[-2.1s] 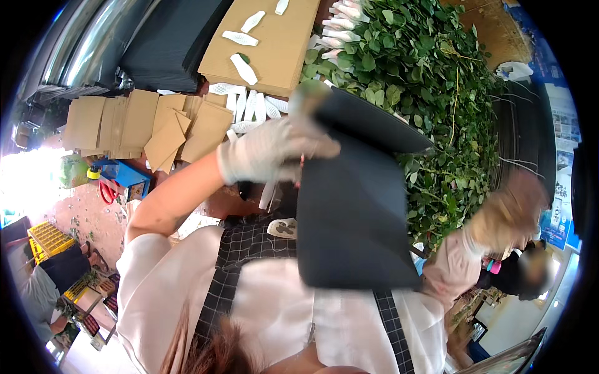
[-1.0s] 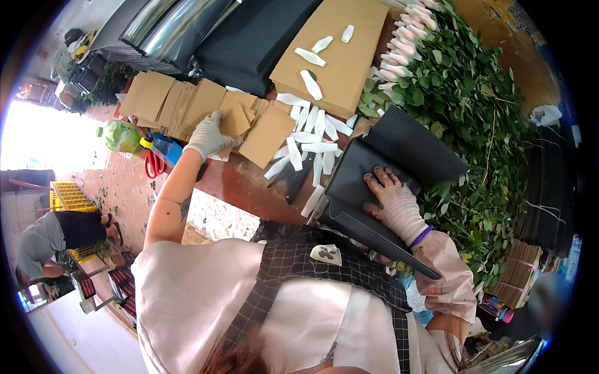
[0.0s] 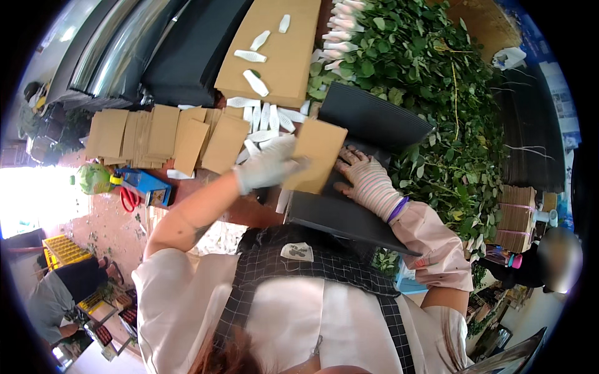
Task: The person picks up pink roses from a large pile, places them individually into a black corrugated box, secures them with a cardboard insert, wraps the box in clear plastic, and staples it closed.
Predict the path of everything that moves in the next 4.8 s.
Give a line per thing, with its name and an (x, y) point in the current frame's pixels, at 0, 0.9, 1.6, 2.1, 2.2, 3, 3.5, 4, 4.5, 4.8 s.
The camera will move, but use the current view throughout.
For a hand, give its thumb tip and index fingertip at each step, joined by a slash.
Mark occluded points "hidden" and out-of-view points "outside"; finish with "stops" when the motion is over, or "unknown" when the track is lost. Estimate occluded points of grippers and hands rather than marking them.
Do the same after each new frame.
black corrugated sheet: (360, 168) (356, 166) (367, 157) (354, 175) (351, 176) (355, 167) (354, 174) stops
brown cardboard insert: (315, 155) (331, 165) (334, 152) (326, 167) (324, 168) (331, 161) (329, 167) stops
thin yellowish stem: (456, 98) (456, 98) (456, 98) (449, 69) (440, 72) hidden hidden hidden hidden hidden
bunch of sleeved roses: hidden hidden hidden hidden hidden hidden (397, 52) (406, 51) (372, 74) (382, 88)
left hand: (290, 158)/(289, 149) (315, 168)/(305, 154) (332, 182)/(342, 157) (323, 183)/(332, 171) (322, 183)/(329, 171) (322, 196)/(341, 162) (320, 199)/(334, 172) (327, 185)/(336, 173) (315, 193)/(335, 170) (323, 203)/(340, 172)
right hand: (340, 185)/(334, 157) (327, 187)/(322, 152) (341, 216)/(345, 198) (440, 75)/(455, 79) (437, 77)/(440, 84) (396, 302)/(398, 306) (409, 62)/(401, 51) (425, 59)/(425, 56) (373, 98)/(374, 79) (403, 130)/(401, 123)

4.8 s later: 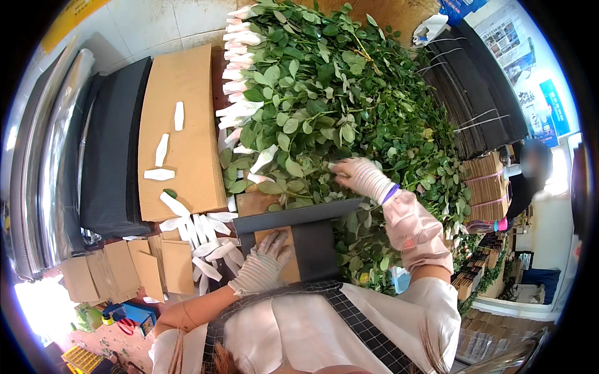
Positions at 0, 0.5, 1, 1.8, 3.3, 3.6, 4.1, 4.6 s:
bunch of sleeved roses: (304, 140) (315, 146) (390, 117) (493, 118) hidden hidden hidden hidden
pink rose: hidden hidden hidden hidden (498, 116) (552, 212) (293, 278) (289, 279)
white foam net sleeve: hidden hidden hidden hidden (537, 111) (457, 188) (276, 280) (210, 250)
left hand: (285, 283)/(290, 251) (282, 281)/(286, 249) (282, 279)/(286, 243) (281, 281)/(287, 246) (282, 278)/(286, 245) (281, 266)/(285, 240) (275, 273)/(270, 266) (213, 280)/(210, 273)
right hand: (339, 178)/(336, 169) (347, 147)/(344, 143) (410, 144)/(406, 126) (514, 126)/(515, 115) (492, 109)/(489, 104) (538, 198)/(540, 182) (306, 277)/(304, 273) (307, 279)/(307, 275)

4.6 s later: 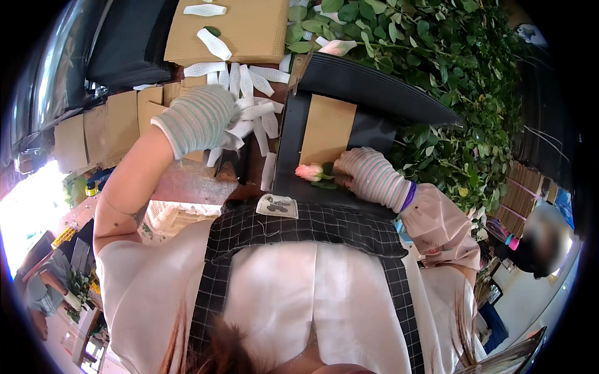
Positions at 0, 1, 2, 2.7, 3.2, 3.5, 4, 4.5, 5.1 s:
pink rose: hidden (396, 76) (418, 113) (350, 154) (329, 155) (325, 156) (340, 158) (353, 169) (339, 162)
pink rose: hidden (435, 64) (475, 19) (369, 60) stops
white foam net sleeve: hidden (358, 73) (384, 138) (331, 130) (316, 153) (308, 156) (266, 124) hidden hidden
white foam net sleeve: hidden (410, 59) outside (336, 59) stops
left hand: (233, 147)/(231, 137) (309, 180)/(313, 168) (306, 170)/(315, 159) (304, 177)/(323, 165) (302, 167)/(312, 146) (286, 160)/(283, 147) (319, 180)/(331, 151) (308, 173)/(321, 149) (313, 171)/(322, 154)
right hand: (343, 181)/(343, 176) (478, 94)/(474, 76) (518, 76)/(518, 67) (402, 172)/(402, 149) (349, 162)/(340, 146) (349, 163)/(340, 150) (367, 164)/(359, 146) (421, 202)/(432, 185) (404, 75)/(408, 41)

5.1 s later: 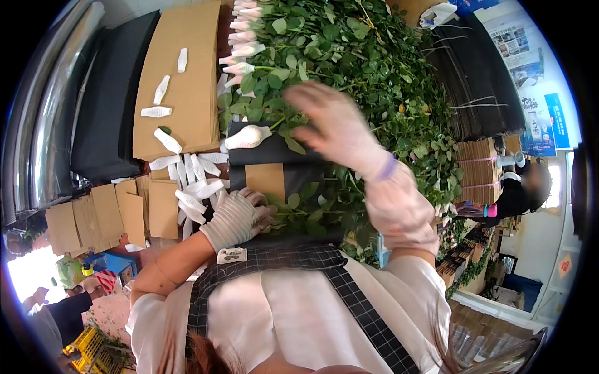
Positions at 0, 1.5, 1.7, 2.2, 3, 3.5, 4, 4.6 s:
pink rose: (281, 229) (263, 228) stops
pink rose: (283, 213) (263, 213) stops
pink rose: (273, 129) (431, 144) (361, 180) (274, 196) hidden hidden hidden (268, 202)
pink rose: hidden hidden hidden hidden (270, 55) (503, 69) (280, 178) (276, 181)
white foam net sleeve: (248, 137) (162, 96) hidden hidden hidden hidden hidden hidden
white foam net sleeve: hidden hidden hidden hidden (245, 51) hidden (262, 181) (218, 171)
left hand: (267, 227)/(271, 211) (167, 132)/(211, 116) (264, 206)/(270, 191) (214, 231)/(205, 211) (268, 229)/(272, 216) (270, 226)/(271, 210) (269, 224)/(271, 209) (211, 179)/(208, 172)
right hand: (304, 127)/(299, 100) (432, 143)/(437, 115) (399, 161)/(385, 139) (300, 204)/(281, 189) (278, 74)/(276, 64) (455, 77)/(457, 68) (298, 182)/(278, 170) (298, 186)/(281, 174)

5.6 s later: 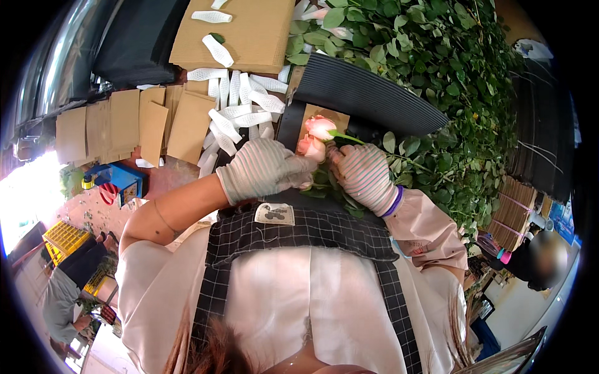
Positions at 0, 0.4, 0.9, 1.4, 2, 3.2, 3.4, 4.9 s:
pink rose: (331, 131) (330, 132) (324, 136) (332, 142) (338, 139) (322, 132) stops
pink rose: hidden hidden hidden (371, 16) hidden (330, 117) (329, 116) (329, 123)
white foam net sleeve: hidden hidden hidden hidden hidden (311, 112) (311, 115) (265, 103)
left hand: (303, 185)/(315, 166) (315, 179)/(322, 151) (314, 178)/(324, 150) (306, 178)/(317, 155) (309, 174)/(321, 149) (317, 170)/(324, 147) (304, 149)/(316, 132) (278, 131)/(284, 113)
right hand: (335, 163)/(337, 155) (345, 143)/(341, 125) (336, 149)/(326, 129) (372, 34)/(367, 24) unknown

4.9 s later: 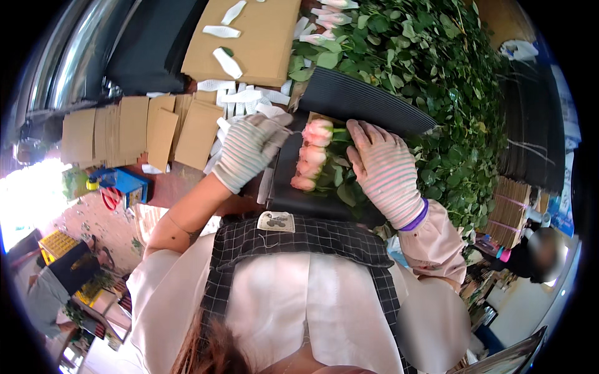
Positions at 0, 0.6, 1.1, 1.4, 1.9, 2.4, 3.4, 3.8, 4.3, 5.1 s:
black corrugated sheet: (346, 131) (346, 131) (346, 131) (346, 131) (333, 198) (334, 145) (344, 169) (338, 182) stops
left hand: (283, 138)/(288, 122) (259, 171)/(260, 160) (265, 162)/(267, 150) (272, 162)/(270, 153) (264, 198)/(280, 185) (185, 130)/(155, 119) (277, 174)/(283, 167) (266, 218)/(270, 219) (280, 178)/(281, 173) (312, 180)/(313, 157)
right hand: (351, 153)/(346, 123) (341, 142)/(337, 113) (344, 147)/(345, 131) (338, 146)/(343, 139) (387, 281)/(370, 240) (321, 183)/(311, 139) (436, 187)/(435, 156) (332, 170)/(343, 158) (324, 168)/(338, 161) (336, 151)/(348, 146)

